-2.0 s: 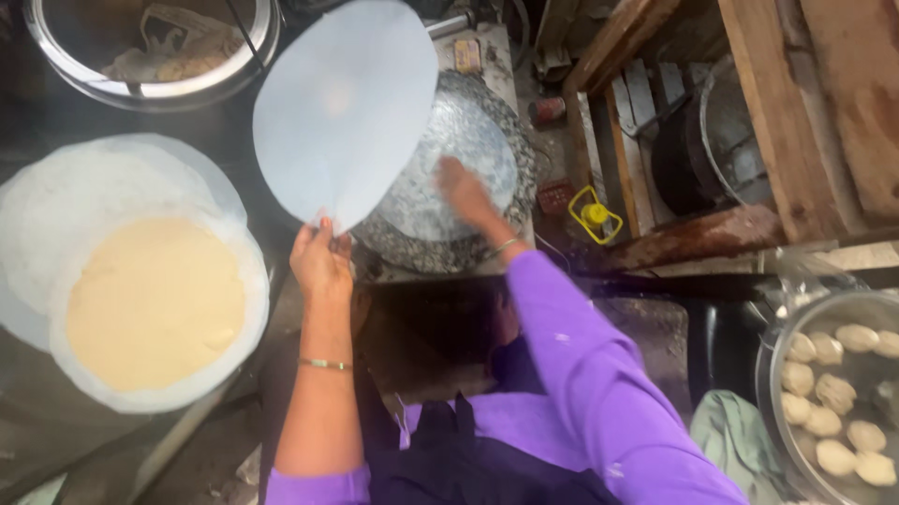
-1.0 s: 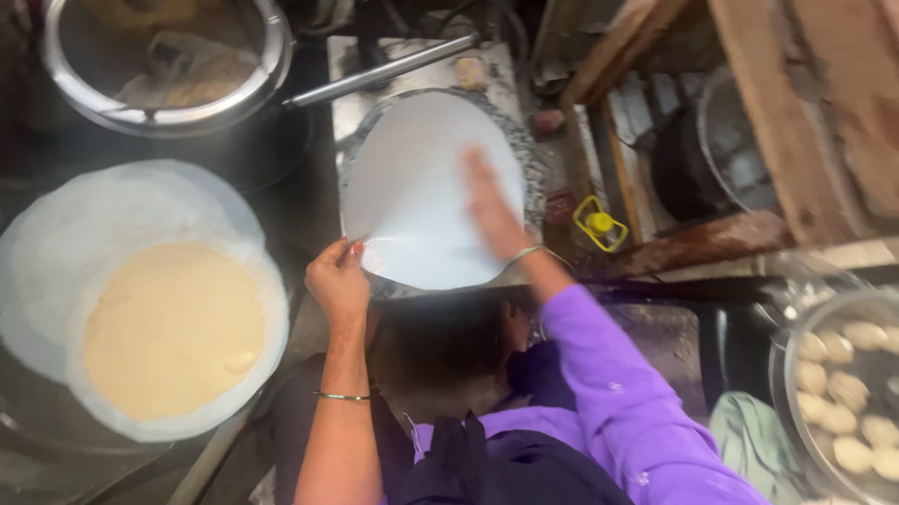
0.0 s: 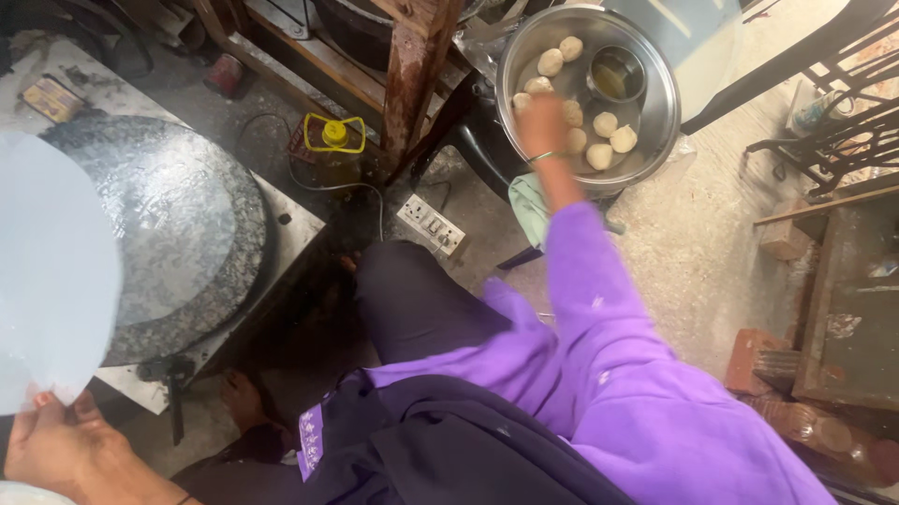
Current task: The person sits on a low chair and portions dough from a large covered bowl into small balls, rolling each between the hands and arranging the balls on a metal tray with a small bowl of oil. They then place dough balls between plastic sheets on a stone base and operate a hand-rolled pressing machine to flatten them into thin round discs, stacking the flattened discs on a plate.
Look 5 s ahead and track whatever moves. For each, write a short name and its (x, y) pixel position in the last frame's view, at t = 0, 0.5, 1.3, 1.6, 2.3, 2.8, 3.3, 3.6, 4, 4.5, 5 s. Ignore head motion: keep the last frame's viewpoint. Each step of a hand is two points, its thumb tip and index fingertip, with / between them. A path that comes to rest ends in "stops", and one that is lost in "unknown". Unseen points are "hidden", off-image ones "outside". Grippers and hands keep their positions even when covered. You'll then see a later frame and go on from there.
round translucent plastic sheet: (28, 267) (48, 270) outside outside outside outside outside outside outside outside (114, 223)
piece of pale dough: (605, 123) (606, 122) (134, 206) (115, 217) (71, 240) (78, 233) (85, 226) (97, 226) (108, 214) (113, 222) (113, 222)
left hand: (45, 393)/(32, 381) (55, 387)/(46, 373) outside outside outside outside outside outside outside outside (147, 306)/(135, 281)
right hand: (501, 115)/(504, 108) (566, 142)/(570, 121) (145, 200)/(134, 188) (92, 277)/(50, 212) (23, 251)/(33, 198) outside (71, 268)/(27, 229) (88, 258)/(56, 216) (49, 276)/(11, 224) (88, 179)/(94, 177) (250, 162)/(242, 190)

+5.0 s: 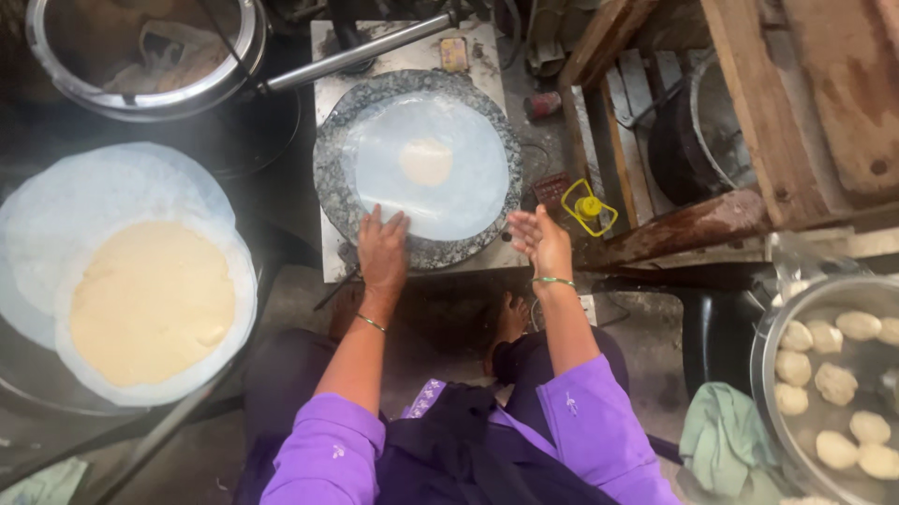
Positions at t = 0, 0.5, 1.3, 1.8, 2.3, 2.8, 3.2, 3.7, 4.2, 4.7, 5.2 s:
hinged steel roller frame: hidden hidden outside outside (406, 26) (419, 169) (418, 168) (410, 171) (413, 174) (409, 177) (399, 180)
dark wooden stick: hidden hidden hidden hidden hidden hidden (699, 299) (659, 293) (661, 387) (657, 382) (669, 385)
left hand: (398, 229)/(407, 209) (474, 184)/(439, 146) (467, 107)/(424, 46) unknown
right hand: (543, 205)/(515, 213) (555, 182)/(524, 192) (520, 190)/(486, 207) (512, 182)/(480, 200) (607, 178)/(570, 186) (732, 291)/(721, 285) (718, 283)/(771, 297) (680, 270)/(694, 277) (673, 381)/(684, 386) (673, 380)/(683, 382) (700, 389)/(709, 394)

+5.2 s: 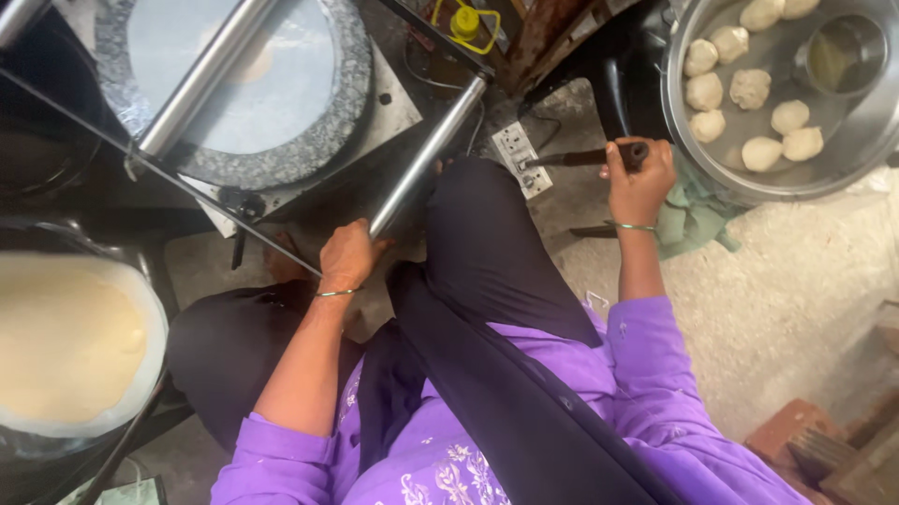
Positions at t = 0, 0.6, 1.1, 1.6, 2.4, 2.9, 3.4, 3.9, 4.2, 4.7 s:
hinged steel roller frame: (208, 73) (210, 65) (218, 49) (218, 50) (215, 60) (212, 64) (209, 66) (213, 59) stops
dark wooden stick: (583, 157) (574, 160) (570, 157) (569, 157) (575, 157) (589, 159) (585, 160) (580, 157) (581, 153) (552, 69)
left hand: (392, 243)/(367, 237) (390, 242)/(368, 235) (399, 224)/(372, 233) (392, 214)/(371, 232) stops
right hand: (610, 145)/(621, 146) (603, 146)/(614, 148) (599, 140)/(605, 145) (599, 142)/(607, 146) (603, 145)/(613, 147) (611, 149)/(624, 148) (609, 149)/(621, 148) (607, 143)/(616, 143) (603, 138)/(615, 140) (578, 28)/(606, 27)

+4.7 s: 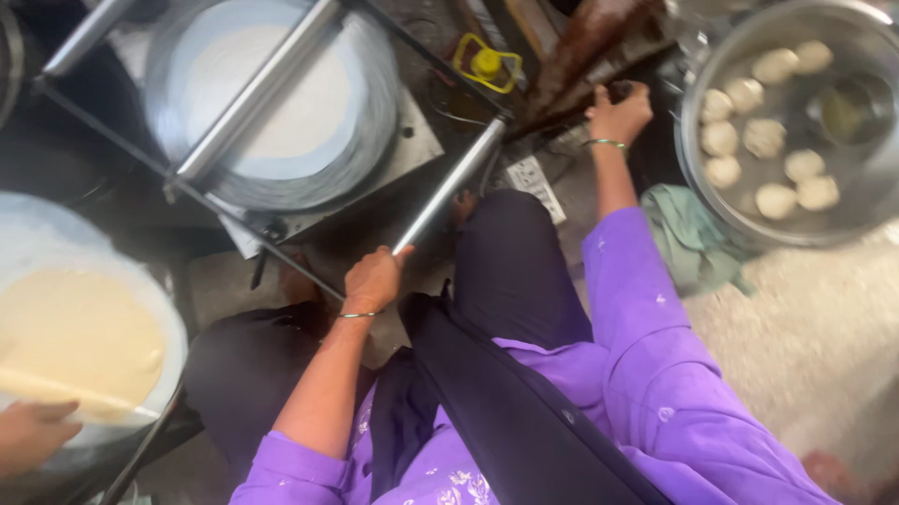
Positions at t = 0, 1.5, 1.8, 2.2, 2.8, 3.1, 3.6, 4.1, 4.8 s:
hinged steel roller frame: (256, 91) (260, 70) (260, 65) (248, 57) (252, 62) (245, 71) stops
small black lever: (264, 257) (254, 247) (242, 250) (223, 231) (231, 223) hidden hidden hidden hidden
left hand: (408, 249)/(387, 263) (256, 259)/(247, 260) (224, 253)/(223, 249) (244, 223)/(226, 222) (239, 221)/(231, 218) (221, 187)/(209, 170) (277, 147)/(266, 135) (275, 147)/(266, 139) (287, 150)/(280, 144)
right hand: (595, 77)/(622, 77) (408, 226)/(393, 224) (411, 221)/(399, 218) (414, 214)/(406, 206) (421, 213)/(414, 211) (383, 211)/(387, 197) (305, 38)/(327, 53) (315, 60)/(329, 66) (321, 60)/(332, 63)

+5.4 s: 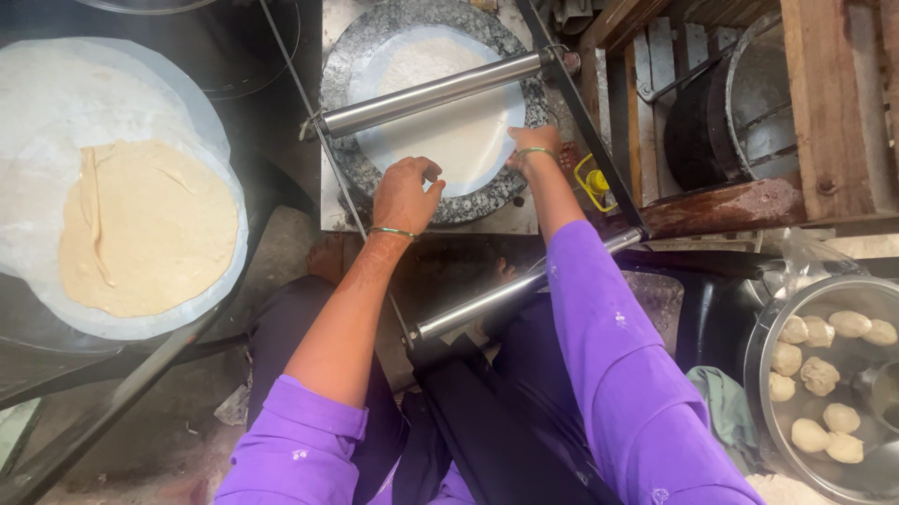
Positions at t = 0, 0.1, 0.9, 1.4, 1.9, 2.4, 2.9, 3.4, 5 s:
round translucent plastic sheet: (437, 111) (438, 110) (435, 110) (434, 110) (436, 110) (446, 130) (462, 158) (458, 155) hidden
round translucent plastic sheet: hidden hidden hidden hidden hidden hidden (472, 164) (484, 169) (528, 144)
piece of pale dough: (438, 112) (440, 112) (434, 111) (434, 111) (437, 112) (449, 133) (465, 158) (461, 152) hidden
left hand: (442, 181)/(437, 172) (442, 181)/(436, 171) (431, 178)/(424, 167) (432, 178)/(426, 168) (446, 181)/(438, 171) (469, 210)/(462, 178) (487, 222)/(479, 198) (477, 187)/(469, 192) unknown
right hand: (501, 120)/(507, 129) (494, 118)/(504, 124) (491, 112)/(506, 126) (492, 116)/(504, 118) (494, 97)/(493, 106) (510, 131)/(503, 142) (523, 157)/(504, 166) (495, 175)/(491, 169) (599, 142)/(589, 124)

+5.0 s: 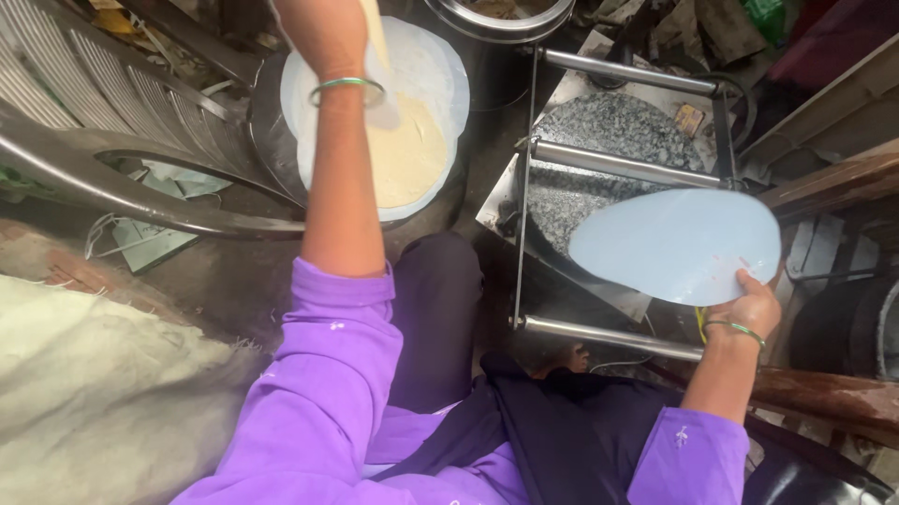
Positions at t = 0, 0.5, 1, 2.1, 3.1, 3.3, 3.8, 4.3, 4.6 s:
round translucent plastic sheet: hidden (410, 15) (323, 106) (332, 113) stops
round translucent plastic sheet: (674, 245) (662, 247) (647, 245) (606, 212) (608, 193) stops
piece of pale dough: hidden (407, 15) (324, 104) (331, 113) stops
right hand: (744, 269)/(740, 252) (730, 267)/(725, 254) (699, 272)/(707, 254) (643, 249)/(647, 243) (699, 236)/(698, 236) (808, 397)/(814, 396) outside outside (773, 314)/(735, 303)

